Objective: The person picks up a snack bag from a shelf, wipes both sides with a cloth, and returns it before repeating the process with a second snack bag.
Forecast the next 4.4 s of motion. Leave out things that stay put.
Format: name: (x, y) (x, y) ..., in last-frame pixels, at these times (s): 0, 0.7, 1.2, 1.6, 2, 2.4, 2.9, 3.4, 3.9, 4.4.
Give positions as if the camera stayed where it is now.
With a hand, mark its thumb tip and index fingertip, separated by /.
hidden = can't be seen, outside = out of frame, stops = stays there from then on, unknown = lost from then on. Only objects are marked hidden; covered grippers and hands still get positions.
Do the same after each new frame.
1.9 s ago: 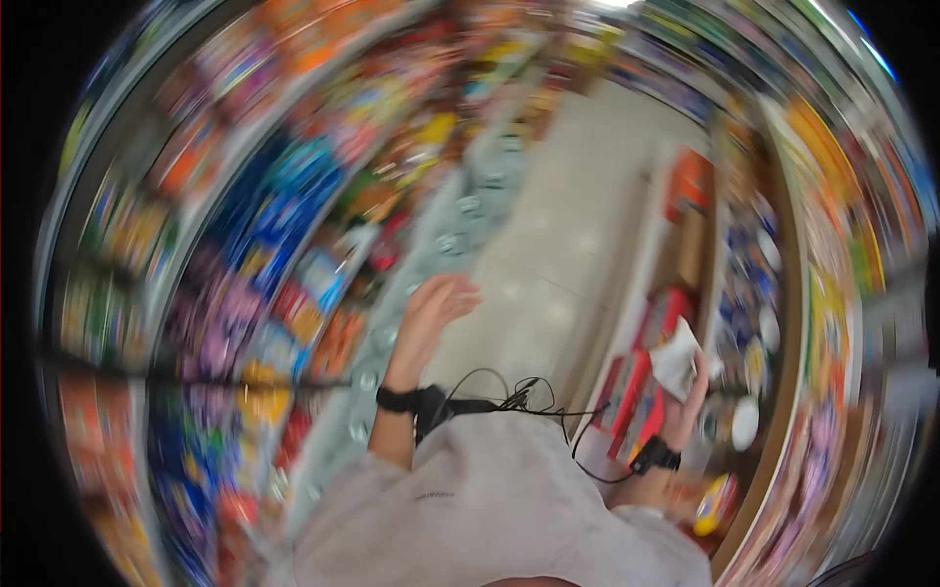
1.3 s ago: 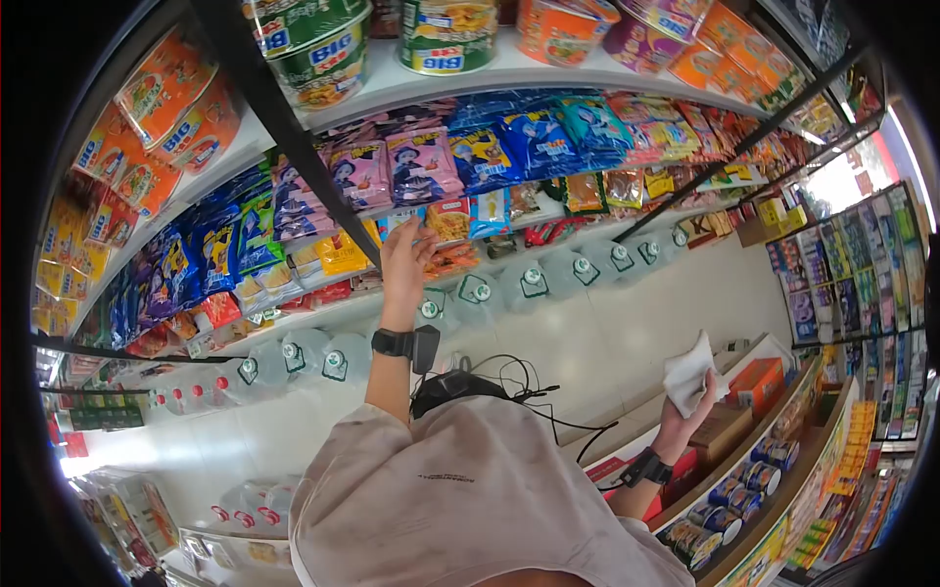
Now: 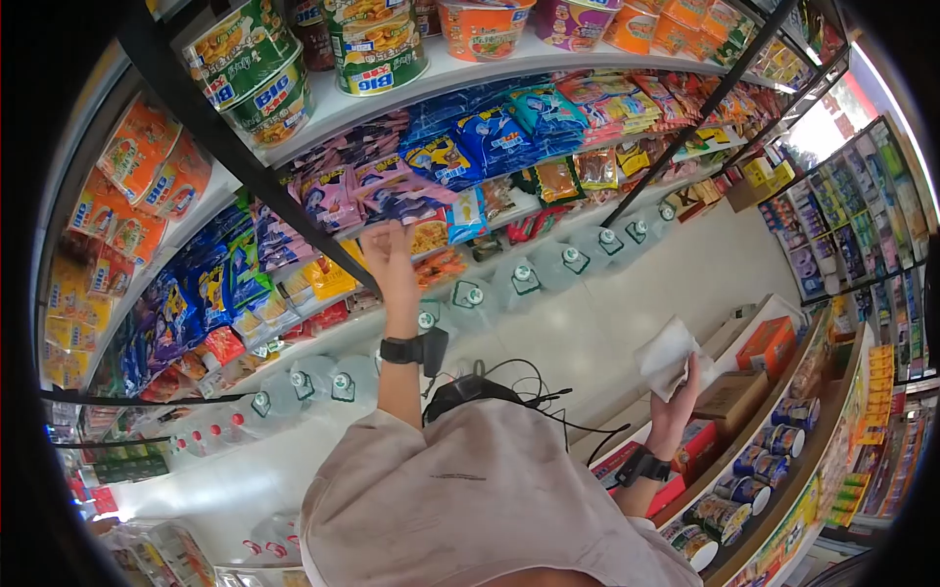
white cloth: (668, 358) (708, 395) (694, 402) (664, 384) (628, 361) (619, 280) (661, 307) (720, 373) (744, 417) (755, 384)
pink snack bag: (399, 192) (671, 341) (669, 314) (639, 303) (592, 271) (618, 290) (620, 357) (672, 355) (726, 385) (697, 401)
left hand: (397, 224)/(394, 227) (660, 344)/(661, 325) (693, 309)/(692, 297) (653, 286)/(654, 275) (593, 249)/(592, 239) (590, 272)/(611, 269) (638, 303)/(647, 310) (703, 328)/(707, 335) (754, 405)/(757, 380) (740, 385)/(735, 386)
right hand: (694, 356)/(686, 343) (694, 383)/(696, 364) (701, 383)/(692, 370) (659, 356)/(657, 343) (625, 343)/(625, 335) (609, 308)/(627, 275) (659, 310)/(661, 299) (696, 381)/(712, 364) (722, 422)/(734, 409) (739, 399)/(757, 385)

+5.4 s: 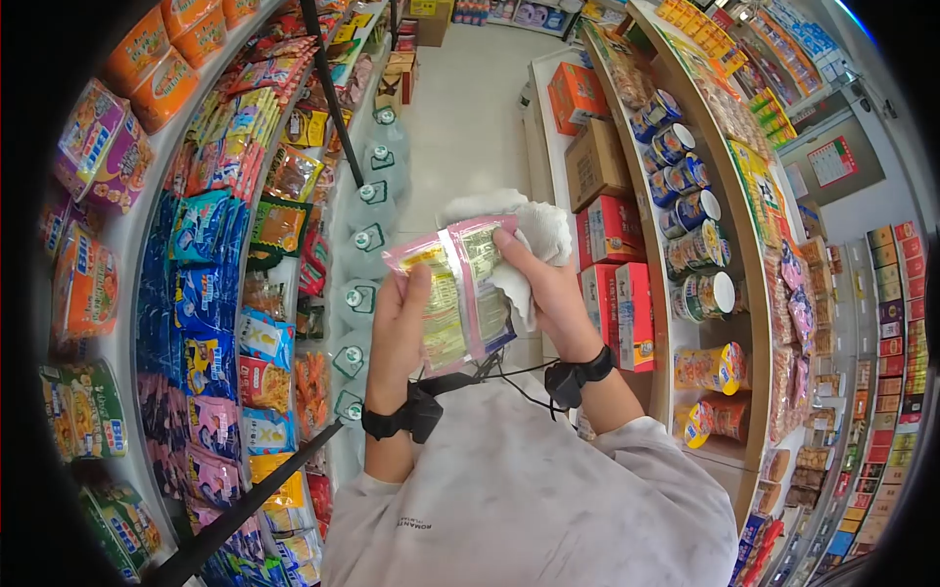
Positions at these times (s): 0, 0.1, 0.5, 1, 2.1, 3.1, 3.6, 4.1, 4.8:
white cloth: (526, 239) (520, 248) (450, 248) (623, 259) (746, 314) (633, 223) (471, 248) (425, 247) (409, 253)
pink snack bag: (455, 293) (446, 300) (432, 251) (581, 199) (756, 264) hidden hidden hidden hidden
left hand: (419, 265)/(442, 256) (410, 267)/(435, 259) (391, 236)/(430, 216) (533, 208)/(493, 185) (688, 220)/(683, 232) (278, 384)/(278, 369) (229, 450)/(237, 446) (224, 455)/(236, 445) (215, 470)/(218, 453)
right hand: (503, 233)/(503, 221) (497, 233)/(499, 218) (452, 294)/(446, 233) (604, 248)/(594, 239) (764, 298)/(754, 295) (649, 207)/(625, 195) (474, 227)/(455, 222) (423, 223)/(407, 223) (414, 226)/(402, 226)

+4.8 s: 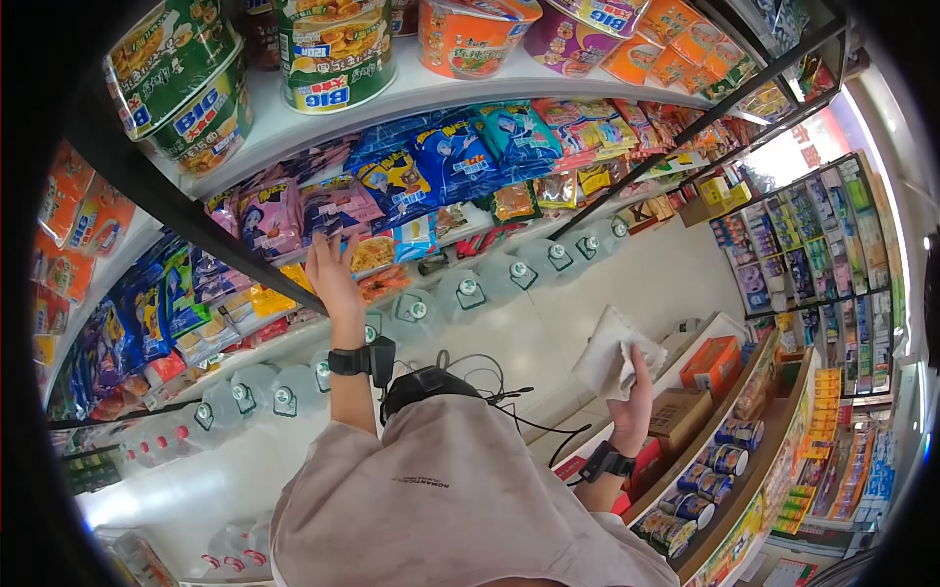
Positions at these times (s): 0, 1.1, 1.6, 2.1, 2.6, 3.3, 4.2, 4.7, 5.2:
white cloth: (614, 354) (636, 388) (653, 370) (594, 343) (643, 351) (489, 339) (660, 409) (657, 443) (688, 444)
pink snack bag: (339, 208) (602, 324) (568, 320) (559, 358) (580, 356) (508, 251) (634, 370) (623, 413) (625, 432)
left hand: (314, 235)/(330, 233) (568, 315)/(575, 295) (593, 328)/(589, 299) (586, 375)/(597, 327) (604, 366)/(606, 330) (465, 231)/(503, 227) (654, 366)/(665, 366) (671, 413)/(668, 400) (659, 429)/(650, 426)
right hand: (639, 349)/(629, 338) (629, 372)/(617, 354) (653, 366)/(645, 355) (600, 340)/(605, 316) (648, 330)/(645, 322) (502, 356)/(499, 316) (632, 431)/(668, 401) (657, 442)/(652, 430) (677, 446)/(689, 434)

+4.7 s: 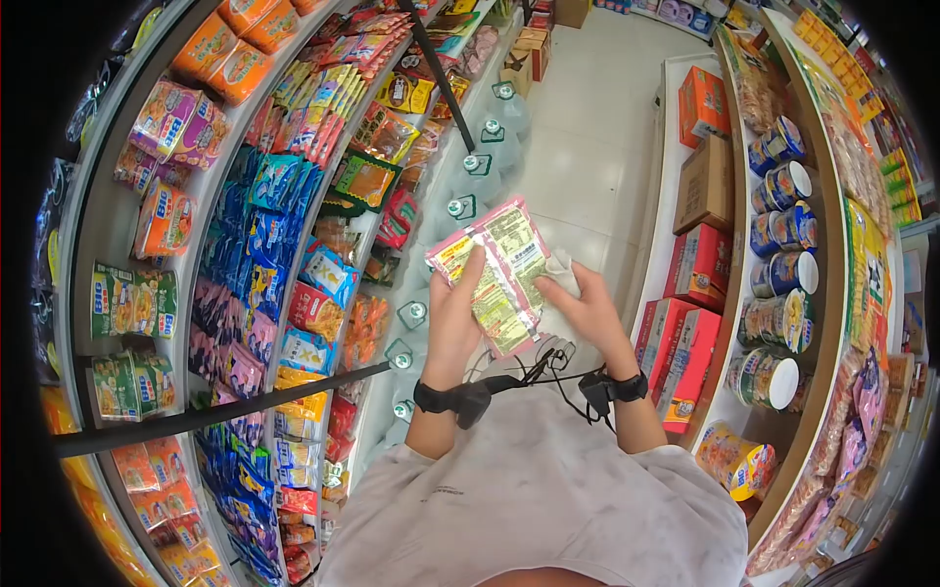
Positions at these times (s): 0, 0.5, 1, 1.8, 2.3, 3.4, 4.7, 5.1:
white cloth: (558, 276) (573, 252) (424, 263) (617, 298) (694, 363) (632, 293) (575, 233) (575, 226)
pink snack bag: (496, 277) (501, 300) (421, 254) (591, 263) (645, 342) hidden hidden hidden
left hand: (479, 251)/(482, 235) (496, 275)/(506, 273) (369, 252)/(400, 238) (530, 287)/(546, 252) (639, 307)/(647, 290) (454, 291)/(476, 286) (277, 388)/(282, 380) (235, 378)/(240, 371)
right hand: (546, 278)/(543, 265) (554, 269)/(562, 240) (386, 305)/(376, 260) (576, 329)/(592, 307) (676, 382)/(678, 336) (641, 299)/(648, 277) (590, 222)/(584, 216) (587, 215)/(581, 206)

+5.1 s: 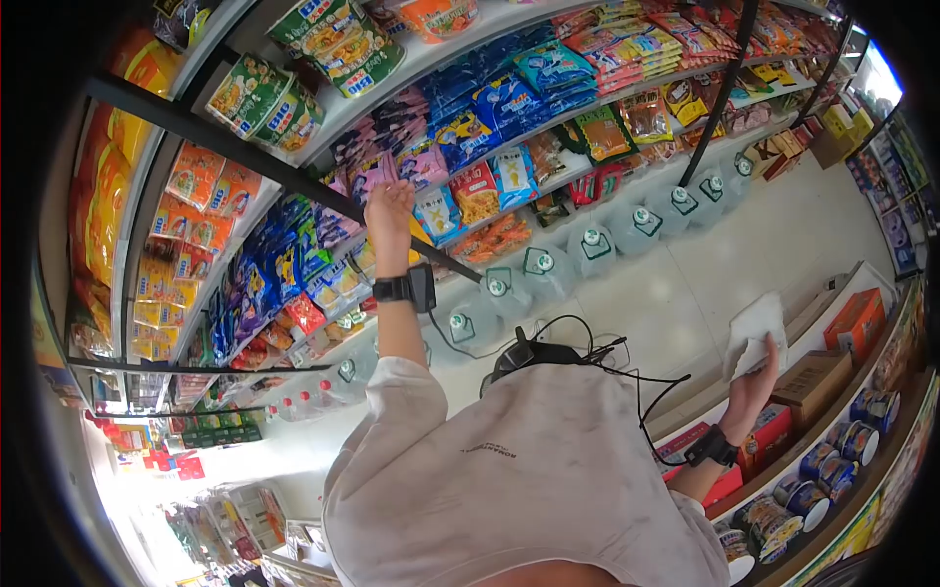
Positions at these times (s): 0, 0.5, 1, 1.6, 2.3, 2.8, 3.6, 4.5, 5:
white cloth: (755, 336) (735, 334) (727, 321) (617, 237) (651, 272) (710, 254) (662, 254) (678, 286) (630, 226)
pink snack bag: (373, 176) (373, 176) (373, 169) (600, 179) (593, 223) (594, 218) (622, 265) (636, 212) (605, 179)
left hand: (381, 183)/(390, 181) (351, 136)/(363, 136) (345, 146)/(353, 143) (557, 218)/(560, 216) (573, 192)/(582, 184) (578, 194)/(586, 178) (635, 249)/(651, 234) (597, 154)/(621, 164) (613, 187)/(638, 173)
right hand: (771, 338)/(769, 327) (752, 341)/(754, 330) (743, 325)/(746, 313) (606, 206)/(608, 192) (625, 246)/(629, 239) (704, 254)/(704, 247) (645, 235)/(663, 202) (713, 264)/(698, 243) (602, 260)/(620, 215)

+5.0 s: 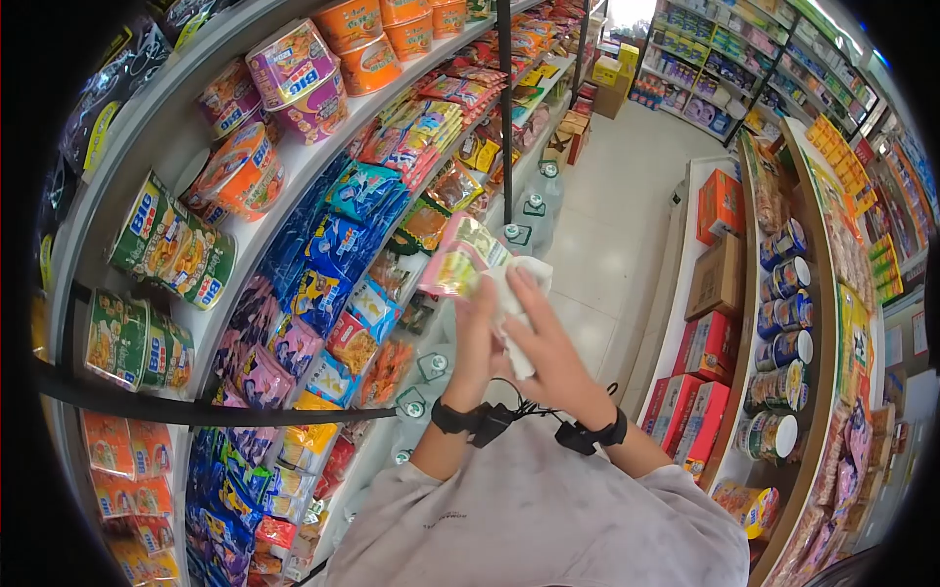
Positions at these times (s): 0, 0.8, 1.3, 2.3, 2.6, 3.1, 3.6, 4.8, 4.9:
white cloth: (519, 301) (516, 302) (407, 284) (543, 325) (648, 309) (727, 346) (685, 352) (824, 542) (831, 540)
pink snack bag: (467, 271) (436, 302) (413, 328) (512, 302) (614, 355) (665, 359) (609, 361) (855, 540) (855, 545)
left hand: (488, 280)/(496, 253) (409, 286)/(417, 268) (425, 318)/(422, 290) (511, 334)/(496, 289) (608, 334)/(612, 324) (643, 331)/(647, 329) (587, 315)/(598, 314) (642, 331)/(645, 332) (648, 333)/(649, 337)
right hand: (514, 340)/(507, 299) (503, 303)/(504, 292) (416, 308)/(400, 259) (533, 345)/(533, 305) (638, 333)/(652, 293) (707, 342)/(708, 328) (651, 352)/(650, 339) (847, 546)/(846, 540) (848, 547)/(847, 540)

